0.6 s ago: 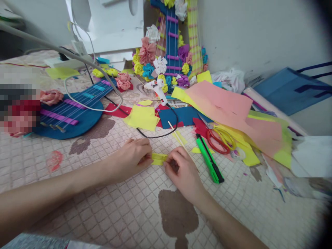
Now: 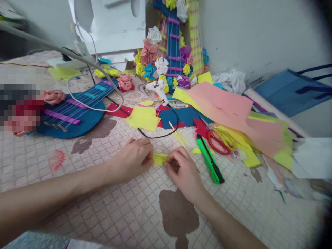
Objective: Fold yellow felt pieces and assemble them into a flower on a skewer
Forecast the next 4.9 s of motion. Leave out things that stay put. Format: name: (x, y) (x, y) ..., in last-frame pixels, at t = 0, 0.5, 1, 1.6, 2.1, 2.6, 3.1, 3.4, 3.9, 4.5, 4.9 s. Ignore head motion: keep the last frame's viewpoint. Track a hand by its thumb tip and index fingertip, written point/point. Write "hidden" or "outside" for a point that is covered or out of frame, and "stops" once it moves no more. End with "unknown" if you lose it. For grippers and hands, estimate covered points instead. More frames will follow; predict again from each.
left hand: (147, 158)/(147, 161) (148, 158)/(155, 158) (151, 156)/(154, 158) (154, 160)/(154, 157) (146, 157)/(153, 158) (149, 163)/(153, 160) (149, 162)/(152, 159) (150, 158)/(152, 161) (148, 157)/(149, 161) (149, 152)/(149, 156) (146, 151)/(148, 155)
right hand: (170, 164)/(169, 165) (169, 163)/(164, 161) (167, 161)/(164, 161) (170, 162)/(166, 162) (168, 167)/(165, 163) (167, 167)/(164, 163) (167, 164)/(163, 162) (167, 161)/(164, 163) (168, 160)/(165, 163) (168, 156)/(167, 159) (168, 155)/(168, 158)

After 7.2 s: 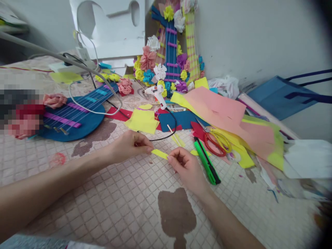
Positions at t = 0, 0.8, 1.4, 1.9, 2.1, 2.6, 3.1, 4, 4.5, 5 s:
rolled yellow felt strip: (160, 154) (165, 157) (202, 151) (202, 153) (199, 153) (194, 153) stops
yellow felt square: hidden hidden hidden hidden hidden hidden (146, 118) (156, 154) stops
green utility knife: (206, 161) (206, 161) (207, 159) (218, 157) (206, 159) (206, 162) stops
thin wooden skewer: (170, 158) (183, 160) hidden hidden hidden (214, 157) (166, 155) hidden hidden hidden
left hand: (153, 150)/(151, 151) (159, 156)/(158, 154) (196, 150)/(199, 147) (195, 151)/(197, 146) (195, 151)/(196, 143) (173, 144)/(174, 144) (149, 128)/(148, 131) (149, 161)/(149, 165) (146, 163)/(146, 168) (147, 162)/(148, 167)
right hand: (169, 157)/(171, 161) (188, 156)/(185, 156) (204, 161)/(208, 158) (217, 160)/(224, 159) (205, 163)/(208, 160) (211, 159)/(216, 159) (166, 157)/(165, 159) (167, 165)/(165, 169) (166, 167)/(162, 170) (165, 169)/(163, 174)

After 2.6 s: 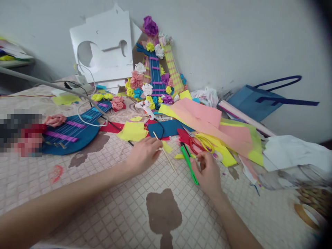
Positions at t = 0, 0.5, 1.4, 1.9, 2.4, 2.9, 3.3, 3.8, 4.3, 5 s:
yellow felt square: hidden (135, 129) (144, 160) (142, 160) (144, 162) (144, 161) (143, 161) (145, 160) (153, 162) (153, 160)
thin wooden skewer: (195, 158) (153, 159) hidden hidden hidden hidden hidden hidden hidden hidden
left hand: (159, 150)/(160, 150) (137, 137)/(137, 140) (138, 166)/(138, 169) (135, 168)/(136, 173) (136, 167)/(137, 172) (137, 169)/(137, 172) (138, 167)/(138, 170) (141, 163)/(141, 166) (145, 169)/(147, 171) (145, 167)/(147, 168)
right hand: (193, 160)/(197, 160) (153, 161)/(152, 163) (154, 169)/(152, 172) (153, 170)/(150, 173) (153, 172)/(151, 177) (151, 172)/(148, 175) (149, 170)/(147, 173) (153, 167)/(151, 170) (161, 175)/(156, 172) (159, 171)/(156, 172)

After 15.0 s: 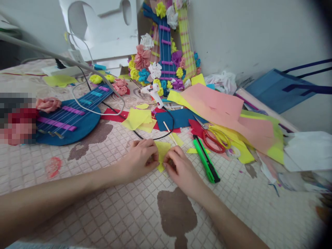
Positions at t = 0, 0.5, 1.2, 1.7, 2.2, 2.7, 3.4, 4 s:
left hand: (154, 161)/(154, 162) (154, 161)/(155, 162) (157, 171)/(158, 162) (151, 158)/(154, 159) (155, 164)/(158, 164) (159, 167)/(160, 159) (158, 166)/(161, 157) (159, 152)/(155, 157)
right hand: (168, 164)/(166, 165) (168, 164)/(165, 164) (165, 175)/(165, 165) (163, 168)/(163, 165) (170, 165)/(166, 162) (174, 161)/(170, 159) (170, 149)/(167, 143) (173, 147)/(176, 146)

